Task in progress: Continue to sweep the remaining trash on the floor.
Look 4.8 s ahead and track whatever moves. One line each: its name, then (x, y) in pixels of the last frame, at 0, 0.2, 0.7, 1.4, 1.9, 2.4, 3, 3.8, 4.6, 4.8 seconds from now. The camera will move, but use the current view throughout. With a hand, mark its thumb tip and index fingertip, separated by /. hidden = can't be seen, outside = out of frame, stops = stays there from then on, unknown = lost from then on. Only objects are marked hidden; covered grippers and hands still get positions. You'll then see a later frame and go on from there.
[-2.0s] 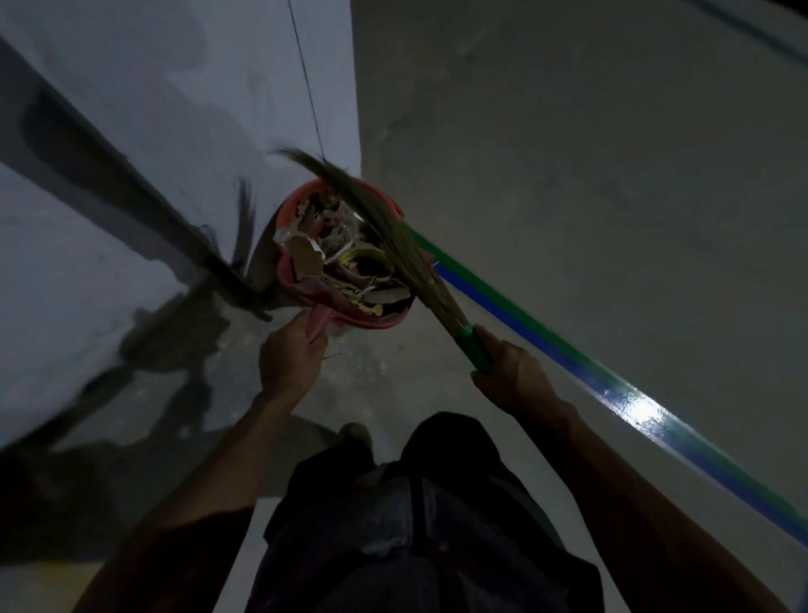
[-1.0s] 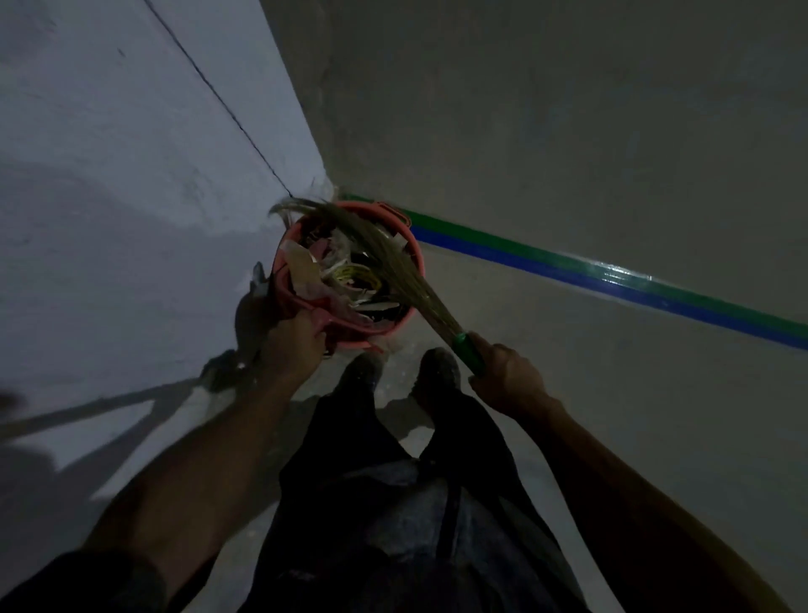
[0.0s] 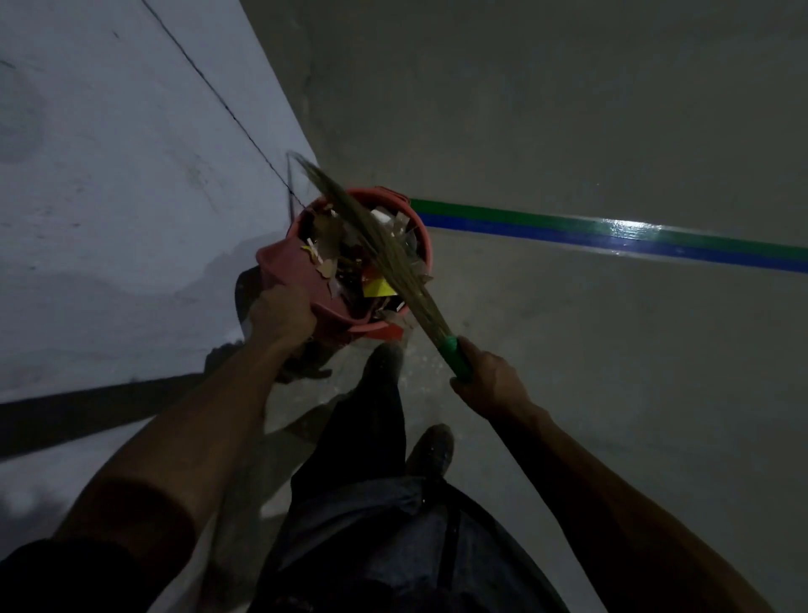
pink plastic dustpan: (306, 278) (309, 262) (321, 238) (313, 255) (302, 298) (330, 312) (514, 227) outside outside outside
grass broom with green handle: (419, 298) (403, 296) (394, 281) (394, 281) (431, 344) (464, 371) (643, 338) outside outside outside
left hand: (301, 307)/(296, 315) (308, 284)/(304, 296) (328, 253)/(322, 251) (303, 281)/(296, 281) (289, 322)/(277, 322) (301, 375)/(285, 361) (435, 294)/(429, 269) outside outside outside
right hand: (451, 379)/(458, 335) (432, 367)/(442, 332) (416, 338)/(426, 320) (414, 346)/(424, 324) (451, 421)/(462, 385) (469, 452)/(485, 413) (593, 421)/(645, 393) outside outside outside

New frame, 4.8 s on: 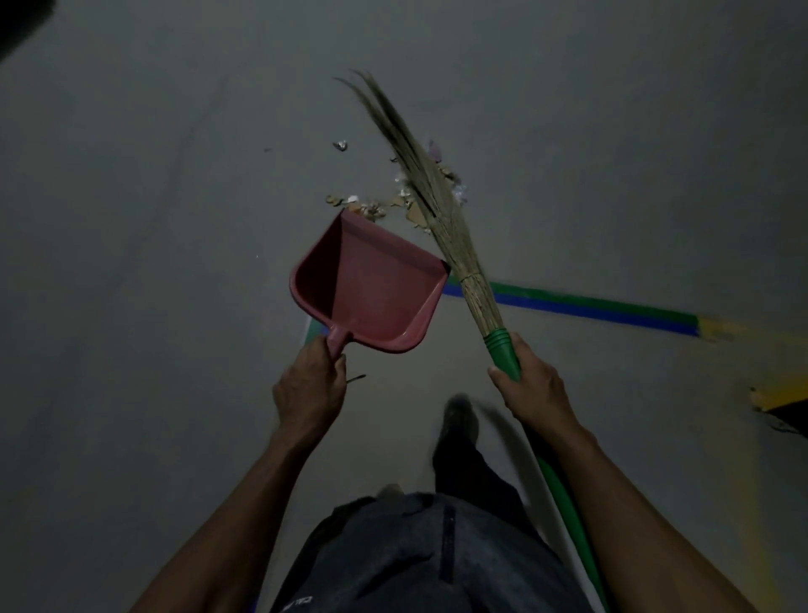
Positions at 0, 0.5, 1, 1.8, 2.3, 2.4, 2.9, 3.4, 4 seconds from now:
pink plastic dustpan: (370, 283) (410, 156) (415, 98) (408, 99) (362, 148) (352, 163) (332, 210) (333, 202) (342, 189)
grass broom with green handle: (482, 303) (505, 165) (503, 100) (470, 70) (412, 112) (399, 126) (365, 190) (401, 176) (407, 176)
left hand: (337, 358)/(325, 356) (394, 209)/(382, 212) (409, 139)/(402, 141) (425, 124)/(420, 130) (374, 170)/(370, 174) (363, 185)/(359, 188) (341, 228)/(337, 231) (341, 219)/(336, 223) (346, 208)/(341, 211)
right hand: (492, 366)/(511, 329) (520, 204)/(526, 186) (519, 124)/(521, 116) (493, 83)/(493, 81) (429, 121)/(435, 122) (414, 136)/(420, 137) (373, 199)/(379, 201) (408, 186)/(412, 190) (415, 186)/(419, 189)

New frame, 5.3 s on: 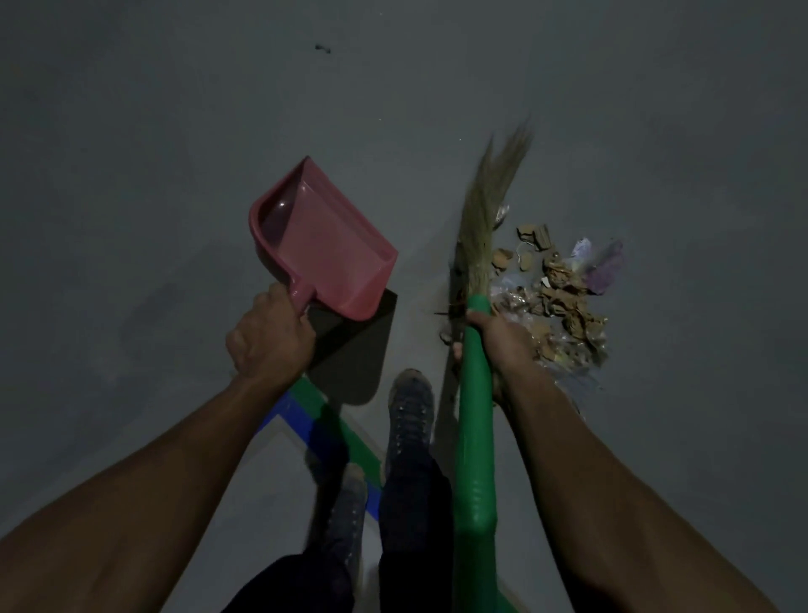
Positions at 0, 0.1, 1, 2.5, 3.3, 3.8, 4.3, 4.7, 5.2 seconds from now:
pink plastic dustpan: (322, 240) (324, 254) (418, 388) (432, 460) (447, 406) (441, 407) (432, 412) (452, 422) (469, 416)
grass broom with green handle: (478, 288) (485, 322) (647, 416) (632, 423) (570, 390) (577, 367) (520, 440) (626, 410) (604, 437)
pile of cardboard and plastic scraps: (555, 297) (548, 304) (509, 314) (490, 297) (493, 299) (479, 305) (431, 343) (453, 345) (457, 338)
left hand: (297, 312)/(281, 304) (297, 326)/(279, 319) (382, 449)/(366, 452) (402, 520)/(390, 517) (407, 446)/(400, 445) (406, 442)/(395, 446) (401, 448)/(387, 440) (415, 454)/(402, 451) (434, 448)/(421, 444)
right hand: (464, 317)/(467, 326) (469, 358)/(471, 366) (632, 478)/(658, 474) (636, 478)/(647, 467) (593, 436)/(596, 421) (599, 409)/(599, 391) (544, 494)/(544, 461) (629, 462)/(637, 436) (608, 491)/(613, 469)

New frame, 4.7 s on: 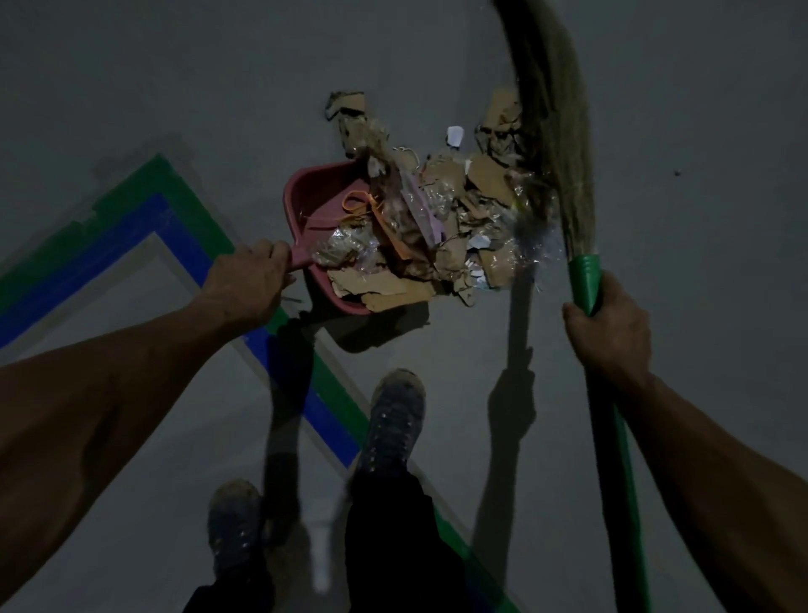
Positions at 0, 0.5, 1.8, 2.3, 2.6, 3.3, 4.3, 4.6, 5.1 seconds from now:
pink plastic dustpan: (351, 238) (376, 237) (347, 245) (319, 255) (313, 261) outside hidden hidden hidden
grass broom with green handle: (581, 238) (549, 284) (474, 287) (431, 300) (419, 322) outside hidden hidden hidden
pile of cardboard and plastic scraps: (410, 221) (426, 214) (365, 213) (333, 232) (321, 237) outside hidden hidden hidden
left hand: (292, 268)/(277, 263) (321, 268)/(306, 261) (299, 289)/(283, 276) (282, 302)/(265, 289) (269, 313)/(255, 304) outside unknown
right hand: (570, 304)/(590, 276) (539, 347)/(552, 326) (492, 356)/(499, 317) (458, 367)/(461, 338) (445, 395)/(453, 356) outside unknown

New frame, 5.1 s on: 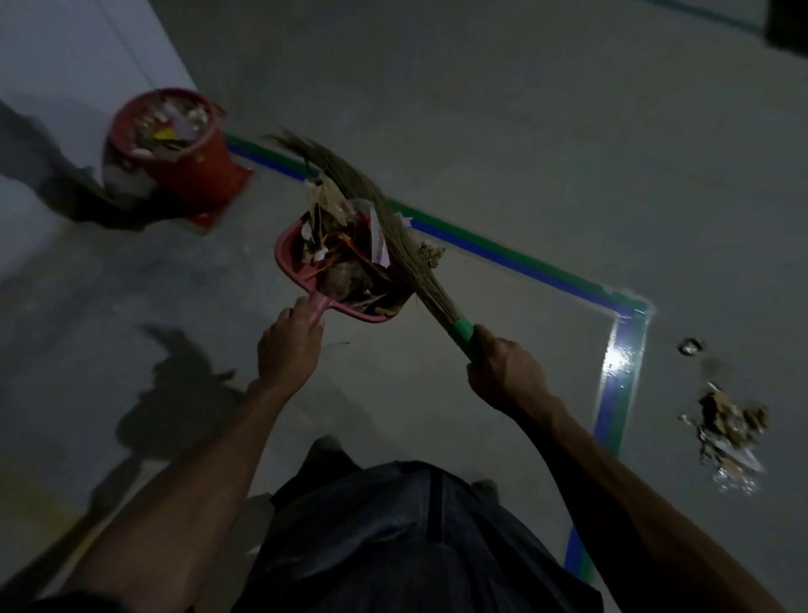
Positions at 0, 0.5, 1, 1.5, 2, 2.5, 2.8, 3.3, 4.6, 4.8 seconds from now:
pink plastic dustpan: (345, 265) (161, 183) (99, 97) (90, 57) (100, 57) (85, 52) (62, 52) (74, 55) (52, 51) (30, 49)
grass broom with green handle: (434, 296) (249, 198) (170, 103) (136, 61) (133, 61) (146, 73) (140, 71) (131, 89) (106, 74) (96, 76)
pile of cardboard and plastic scraps: (346, 246) (188, 183) (122, 109) (119, 79) (139, 86) (139, 93) (132, 91) (144, 99) stops
left hand: (320, 320)/(305, 297) (143, 235)/(134, 223) (83, 137)/(78, 131) (68, 90)/(68, 85) (78, 71)/(79, 73) (71, 59)/(59, 56) (47, 54)/(43, 57) (64, 58)/(64, 62) (38, 63)/(32, 63) (17, 67)/(8, 65)
right hand: (474, 359)/(473, 338) (289, 246)/(290, 223) (201, 135)/(206, 123) (153, 87)/(164, 80) (133, 80)/(153, 76) (139, 92)/(160, 87) (129, 94)/(151, 90) (125, 109)/(147, 106) (99, 96)/(117, 99) (83, 103)/(102, 106)

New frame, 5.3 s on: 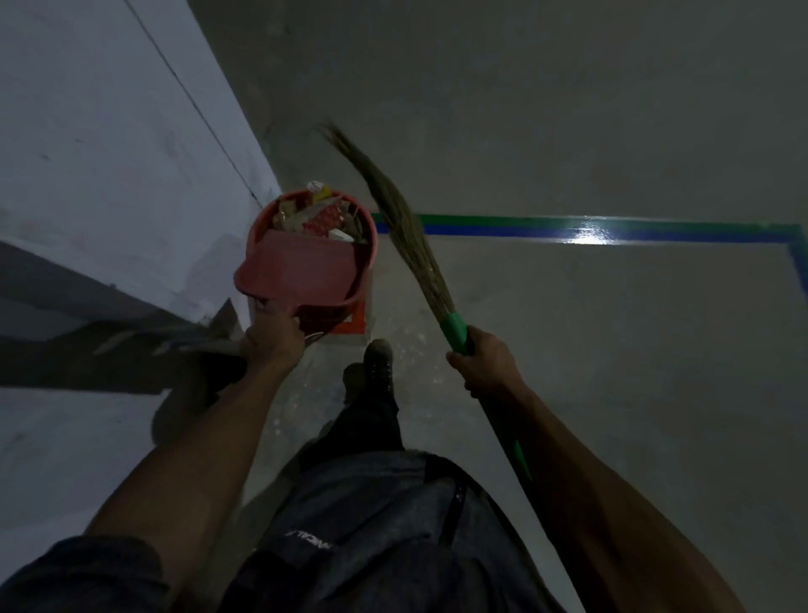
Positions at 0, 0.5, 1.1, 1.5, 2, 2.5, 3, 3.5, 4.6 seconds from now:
pink plastic dustpan: (300, 270) (391, 229) (627, 194) outside outside outside outside outside outside
grass broom with green handle: (436, 291) (516, 280) (735, 306) outside outside outside outside outside outside
left hand: (292, 319)/(276, 313) (365, 283)/(347, 272) (566, 227)/(557, 214) (789, 250)/(770, 240) outside outside outside outside outside
right hand: (452, 353)/(460, 342) (515, 345)/(521, 334) (696, 351)/(714, 349) outside outside outside outside outside outside

